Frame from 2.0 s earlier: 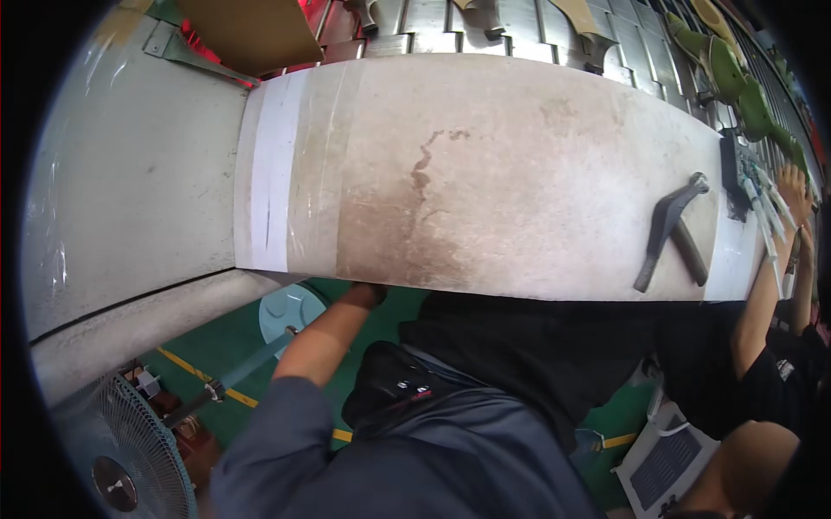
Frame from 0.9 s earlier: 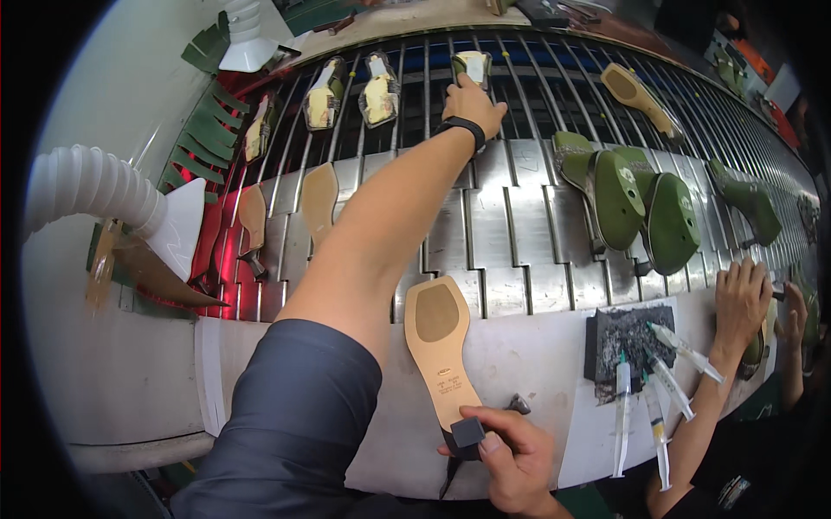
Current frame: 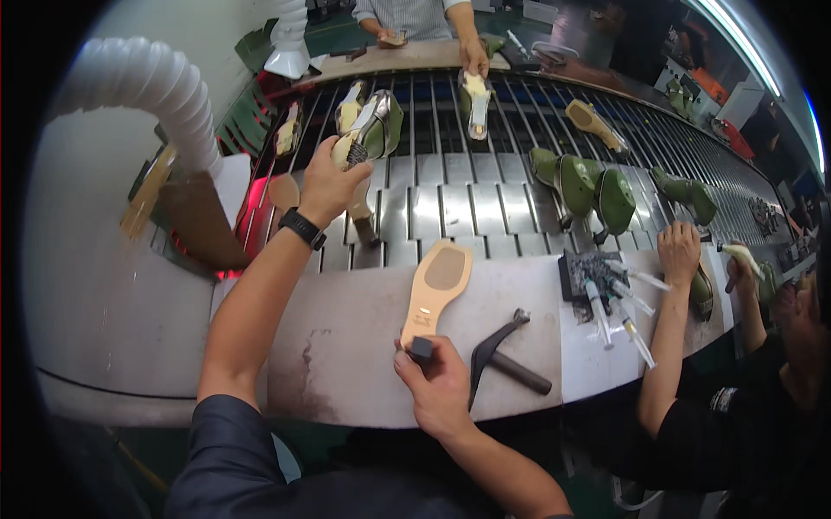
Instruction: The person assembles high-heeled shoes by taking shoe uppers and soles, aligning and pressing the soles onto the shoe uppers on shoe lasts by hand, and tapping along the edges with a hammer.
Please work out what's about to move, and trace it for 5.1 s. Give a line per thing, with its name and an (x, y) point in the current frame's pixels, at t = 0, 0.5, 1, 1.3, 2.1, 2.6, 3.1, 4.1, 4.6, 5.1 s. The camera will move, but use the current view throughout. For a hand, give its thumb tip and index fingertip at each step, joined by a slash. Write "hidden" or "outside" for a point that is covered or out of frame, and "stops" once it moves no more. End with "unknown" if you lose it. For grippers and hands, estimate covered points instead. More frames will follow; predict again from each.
tan sole with heel: (432, 296) (450, 318) (444, 320) (447, 318) (459, 414) (459, 406) (459, 433) (302, 440) (300, 444) (308, 443)
silver shoe upper on green last: (370, 130) (310, 351) (333, 381) (347, 376) (261, 412) (251, 400) (273, 361) (276, 399) (279, 406) (275, 414)
left hand: (369, 164)/(339, 137) (302, 381)/(269, 341) (350, 435)/(353, 435) (360, 433)/(371, 430) (240, 375)/(251, 317) (230, 367)/(251, 306) (219, 295)/(273, 268) (277, 482)/(311, 370) (277, 480)/(311, 385) (269, 460)/(299, 373)
right hand: (407, 354)/(416, 342) (452, 326)/(454, 334) (455, 336)/(464, 336) (463, 362)/(475, 344) (480, 477)/(484, 446) (471, 433)/(461, 413) (457, 441)/(453, 420) (322, 455)/(319, 440) (320, 453)/(316, 449) (337, 448)/(327, 431)

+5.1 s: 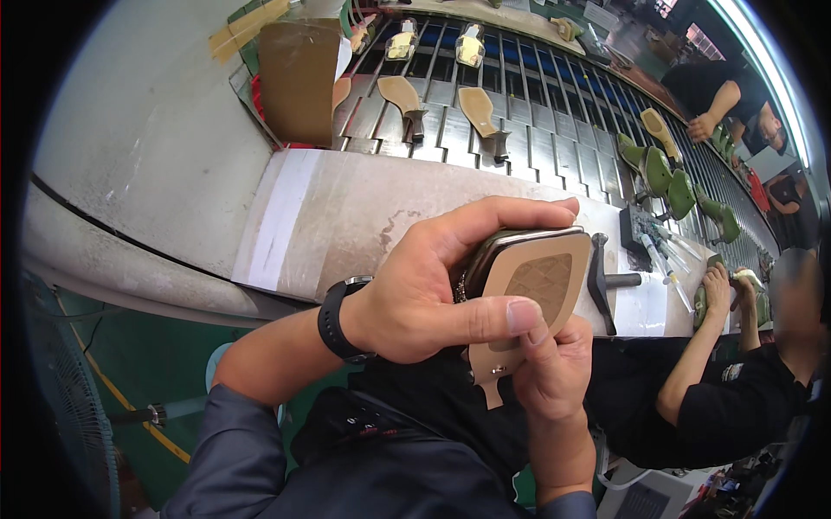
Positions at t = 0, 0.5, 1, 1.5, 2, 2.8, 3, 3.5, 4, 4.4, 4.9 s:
tan sole with heel: (522, 305) (546, 273) (547, 261) (448, 337) (383, 311) (500, 305) (508, 281) (479, 300) (467, 285) (462, 286) (486, 278)
silver shoe upper on green last: (483, 266) (492, 268) (501, 242) (447, 274) (413, 266) (547, 268) (484, 291) (452, 286) (443, 277) (438, 280) (457, 267)
left hand: (533, 306)/(559, 210) (526, 164)/(569, 168) (525, 238)/(550, 154) (432, 290)/(432, 257) (372, 229)/(388, 221) (397, 157)/(472, 192) (420, 192)/(450, 197) (498, 197)/(498, 209) (472, 166)/(501, 218) (483, 177)/(497, 214) (509, 167)/(510, 186)
right hand: (530, 321)/(499, 307) (565, 259)/(524, 257) (576, 243)/(530, 241) (449, 346)/(447, 346) (406, 327)/(421, 328) (524, 305)/(546, 242) (581, 329)/(570, 303) (499, 264)/(511, 212) (489, 261)/(493, 232) (483, 244)/(486, 221) (497, 224)/(501, 219)

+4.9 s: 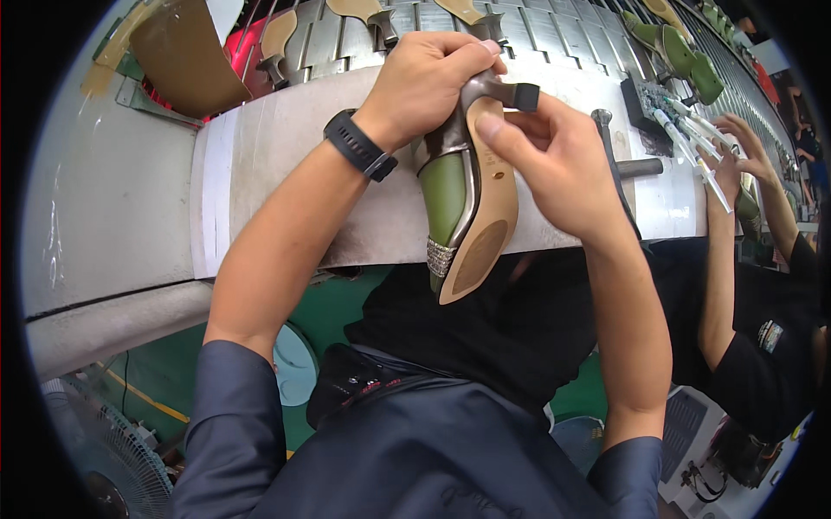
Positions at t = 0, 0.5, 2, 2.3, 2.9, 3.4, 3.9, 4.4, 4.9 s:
tan sole with heel: (490, 188) (451, 203) (495, 200) (495, 200) (496, 135) (453, 228) (440, 235) (468, 218) (490, 192)
silver shoe upper on green last: (449, 182) (417, 194) (450, 194) (451, 197) (461, 156) (447, 191) (437, 186) (446, 181) (471, 166)
left hand: (487, 44)/(495, 69) (403, 32)/(474, 90) (502, 84)/(488, 86) (499, 84)/(488, 89) (409, 53)/(414, 54) (435, 254)/(426, 179) (441, 258)/(427, 196) (459, 256)/(437, 196) (464, 231)/(458, 145)
right hand: (488, 117)/(492, 111) (502, 154)/(480, 200) (468, 129)/(473, 124) (481, 138)/(479, 125) (449, 107)/(476, 99) (462, 227)/(463, 159) (458, 224)/(458, 170) (474, 212)/(475, 146) (629, 186)/(613, 145)

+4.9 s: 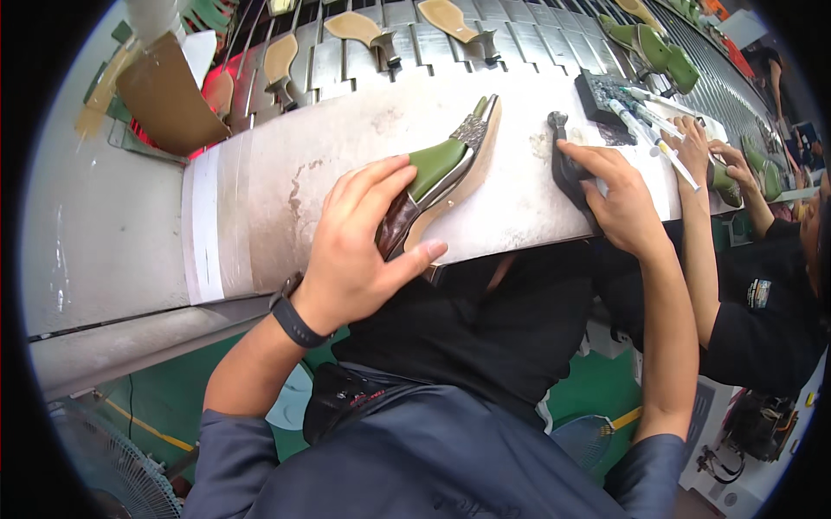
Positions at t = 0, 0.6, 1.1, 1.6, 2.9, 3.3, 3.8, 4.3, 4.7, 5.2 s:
tan sole with heel: (448, 201) (445, 208) (469, 193) (456, 199) (447, 203) (417, 88) (524, 159) (437, 229) (437, 222) (435, 216)
silver shoe upper on green last: (428, 179) (432, 175) (445, 173) (436, 184) (424, 186) (373, 84) (426, 156) (387, 221) (392, 217) (391, 210)
dark cobbler's hammer: (571, 175) (599, 151) (562, 84) (541, 173) (485, 254) (580, 216) (673, 275) (589, 303) (507, 296) (504, 287)
left hand: (429, 240)/(414, 161) (465, 165)/(455, 122) (464, 168)/(463, 125) (463, 140)/(460, 132) (449, 149)/(443, 146) (470, 162)/(421, 6) (533, 183)/(541, 66) (486, 295)/(419, 229) (452, 280)/(420, 236) (431, 271)/(428, 250)
right hand: (592, 180)/(570, 142) (572, 142)/(557, 124) (533, 87)/(523, 91) (509, 189)/(511, 156) (455, 245)/(456, 214) (553, 186)/(545, 180) (642, 294)/(633, 192) (556, 297)/(557, 244) (477, 280)/(477, 263) (504, 292)/(492, 266)

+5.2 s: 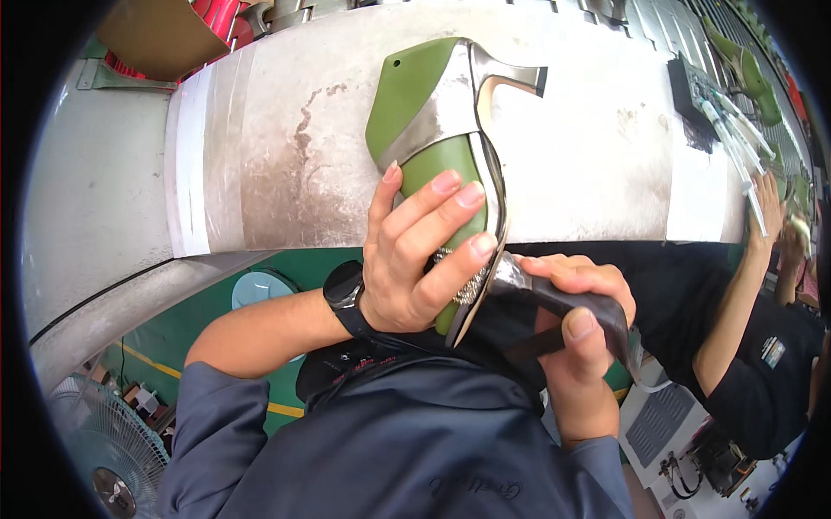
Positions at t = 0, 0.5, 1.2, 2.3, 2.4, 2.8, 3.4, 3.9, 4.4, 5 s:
tan sole with heel: (499, 188) (495, 179) (505, 178) (512, 190) (509, 189) (376, 162) outside (746, 74) hidden hidden
silver shoe upper on green last: (438, 169) (430, 176) (430, 149) (435, 153) (436, 155) (329, 121) outside (761, 74) (701, 5) hidden
dark cobbler's hammer: (578, 311) (605, 318) (634, 270) (622, 117) (620, 107) (654, 174) stops
tan sole with heel: outside outside outside outside outside outside outside outside outside (570, 87)
left hand: (478, 255)/(486, 236) (479, 248)/(482, 222) (481, 257)/(487, 237) (497, 269)/(498, 242) (502, 269)/(489, 226) (274, 235)/(290, 169) (362, 249)/(362, 237) (370, 213)/(361, 208) (377, 202)/(368, 199) (372, 204)/(364, 202)
right hand: (572, 312)/(561, 271) (537, 340)/(548, 273) (588, 245)/(574, 213) (540, 89)/(537, 105) (532, 90)/(532, 105) (595, 199)/(600, 137) unknown

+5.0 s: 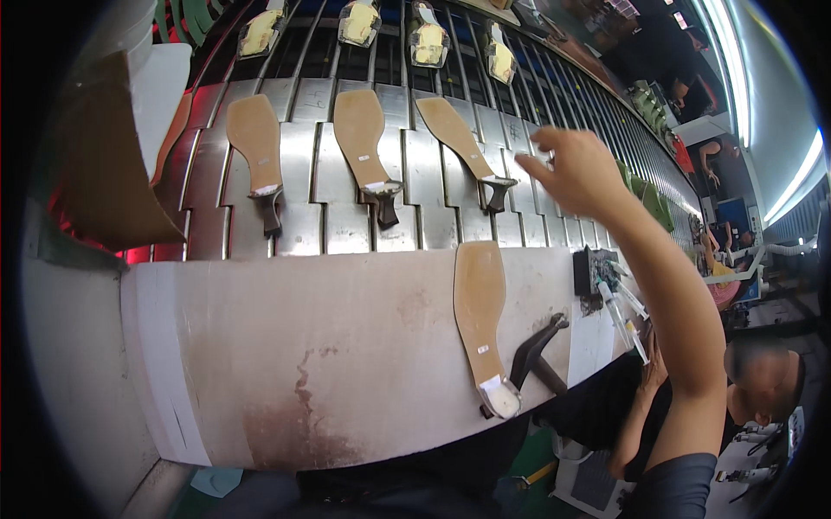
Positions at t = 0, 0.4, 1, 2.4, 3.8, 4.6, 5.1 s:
tan sole with heel: (482, 327) (482, 327) (482, 327) (482, 327) (464, 378) (472, 508) outside
silver shoe upper on green last: (499, 56) (496, 39) (535, 85) (292, 395) (287, 439) outside outside
left hand: (280, 366)/(271, 362) (280, 372)/(272, 370) (281, 356)/(273, 353) (282, 444)/(250, 423) outside outside/(557, 510) outside
right hand: (521, 161)/(538, 144) (486, 57)/(520, 45) (544, 122)/(567, 99) (507, 377)/(508, 348) (474, 452)/(482, 438) outside outside

